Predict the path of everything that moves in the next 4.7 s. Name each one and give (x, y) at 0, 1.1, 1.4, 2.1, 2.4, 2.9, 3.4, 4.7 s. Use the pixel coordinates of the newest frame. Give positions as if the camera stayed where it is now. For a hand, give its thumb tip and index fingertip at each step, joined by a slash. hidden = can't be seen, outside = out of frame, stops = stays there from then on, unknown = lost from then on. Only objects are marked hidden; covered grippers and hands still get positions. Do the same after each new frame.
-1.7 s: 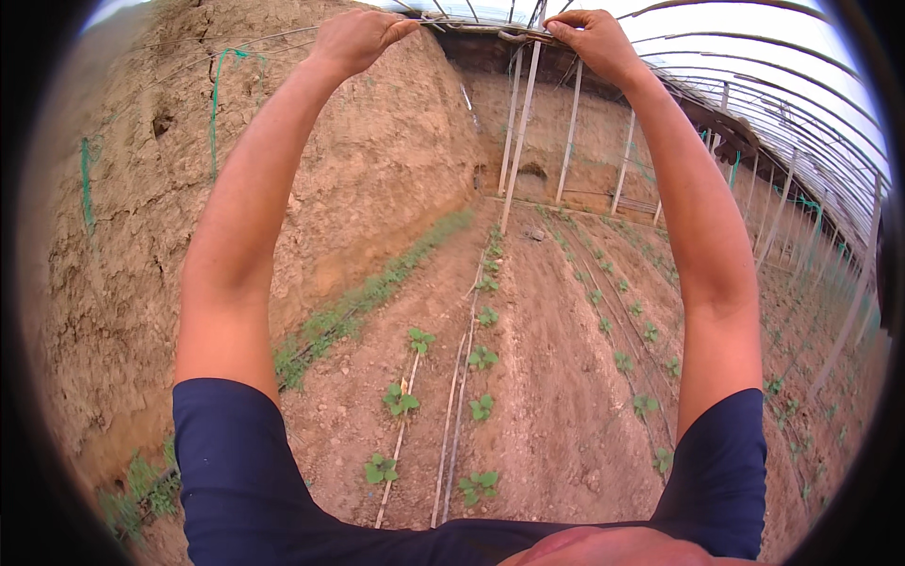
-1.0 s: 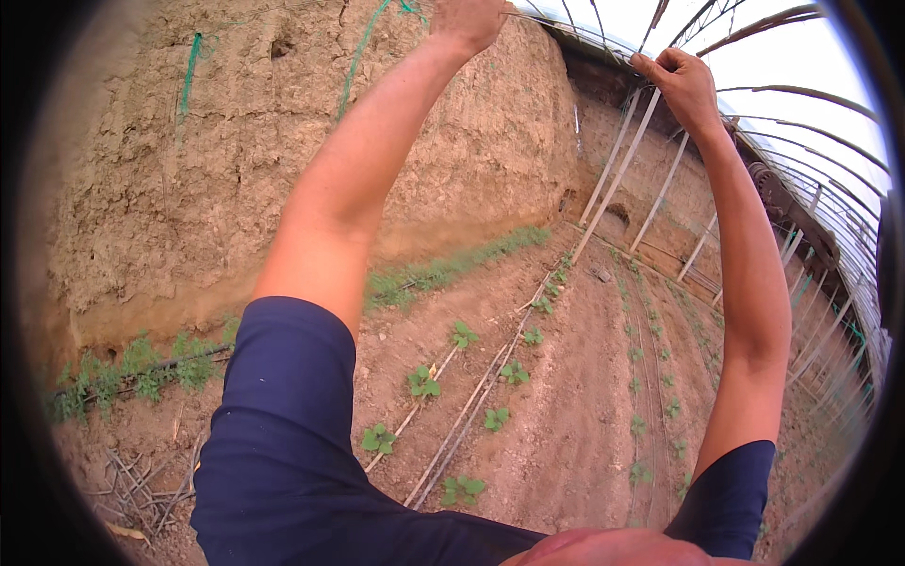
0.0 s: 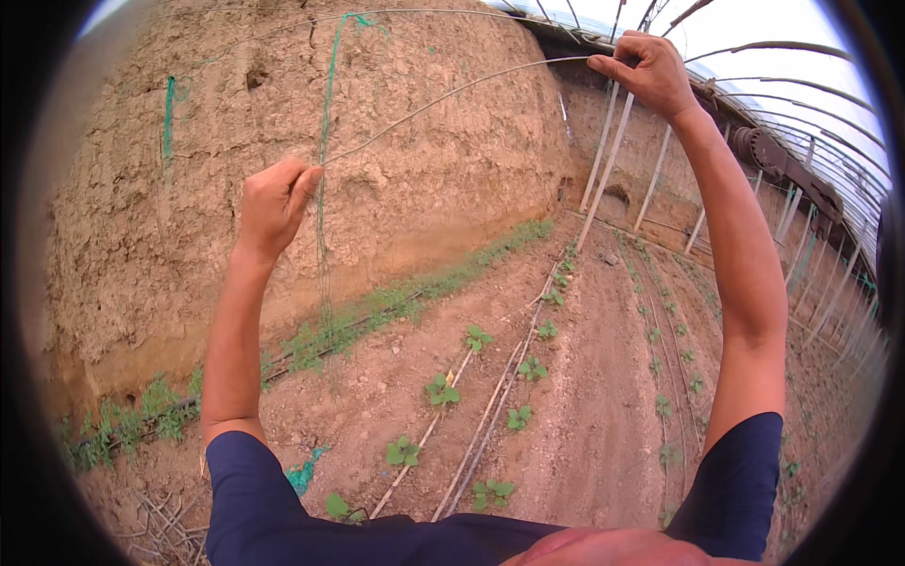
thin metal wire: (450, 93) (445, 46) (439, 32) (440, 37) (446, 65) (493, 37) (580, 36) (592, 127)
left hand: (325, 169)/(304, 180) (304, 121)/(293, 152) (321, 94)/(310, 123) (326, 96)/(314, 127) (304, 152)/(299, 177) (436, 71)/(405, 84) (575, 35)/(536, 69) (604, 220)/(602, 218)
right hand: (594, 60)/(632, 66) (620, 36)/(620, 35) (608, 41)/(610, 39) (595, 37)/(616, 37) (602, 45)/(625, 47) (598, 41)/(621, 44) (596, 44)/(621, 47) (606, 21)/(624, 37)

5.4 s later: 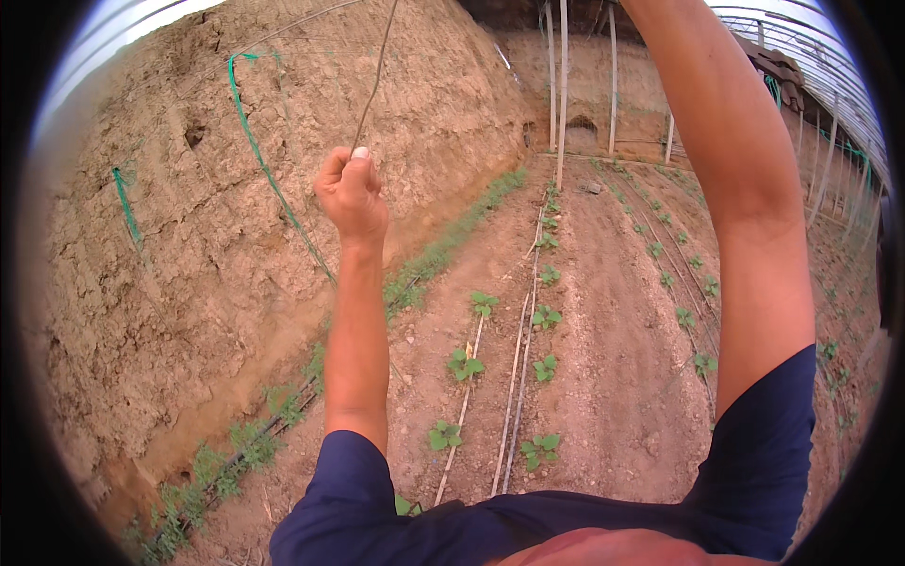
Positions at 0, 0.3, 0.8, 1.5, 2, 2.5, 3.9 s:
thin metal wire: (379, 71) outside (432, 27) (389, 18) hidden hidden (488, 68)
left hand: (358, 149)/(362, 170) outside/(331, 31) outside outside outside outside (476, 21)/(482, 24)

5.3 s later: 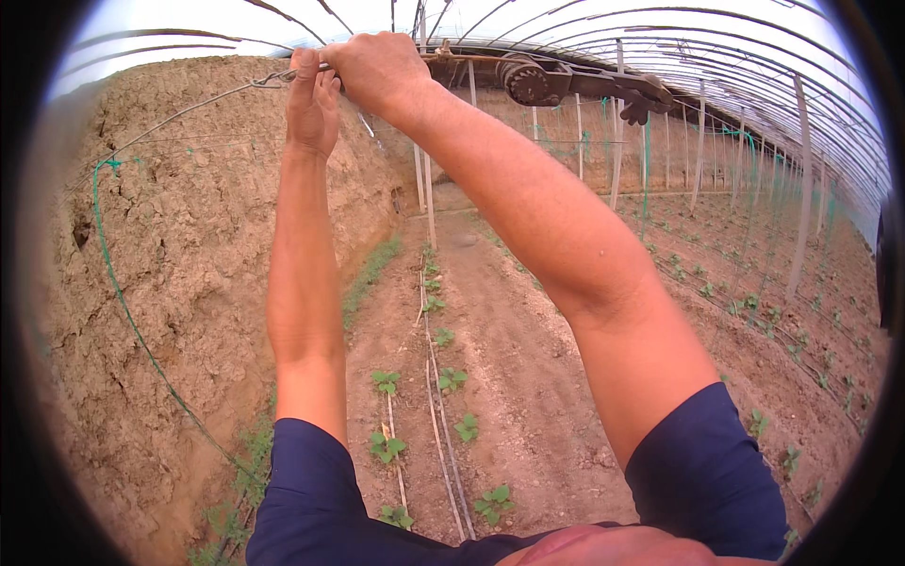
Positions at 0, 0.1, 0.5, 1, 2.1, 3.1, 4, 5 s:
thin metal wire: (322, 68) (324, 67) (356, 23) outside outside (554, 25) (592, 118) (552, 112)
left hand: (315, 56)/(320, 45) (320, 49)/(322, 46) (327, 44)/(319, 28) (325, 51)/(327, 18) (279, 41)/(315, 16) (361, 68)/(307, 41) (365, 50)/(317, 55) (399, 61)/(397, 19)
right hand: (345, 69)/(343, 66) (346, 66)/(343, 62) (386, 11)/(393, 4) outside (775, 3)/(749, 31) outside (853, 230)/(822, 323) (695, 125)/(694, 158)

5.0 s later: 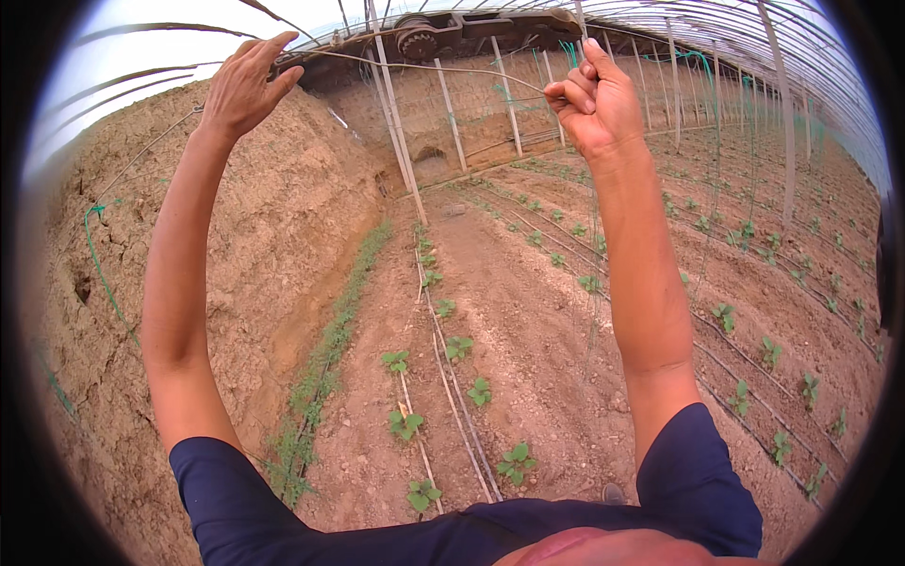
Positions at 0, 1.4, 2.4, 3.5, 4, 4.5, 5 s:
thin metal wire: (438, 68) (425, 63) outside (410, 8) (405, 16) (412, 15) (345, 36)
left hand: (303, 64)/(296, 29) (415, 66)/(374, 100) (392, 30)/(374, 26) (325, 41)/(298, 43) (322, 36)/(293, 53) (325, 35)/(300, 54) (328, 39)/(300, 54)
right hand: (589, 41)/(595, 73) (453, 18)/(483, 14) outside outside outside outside (357, 29)/(373, 19)

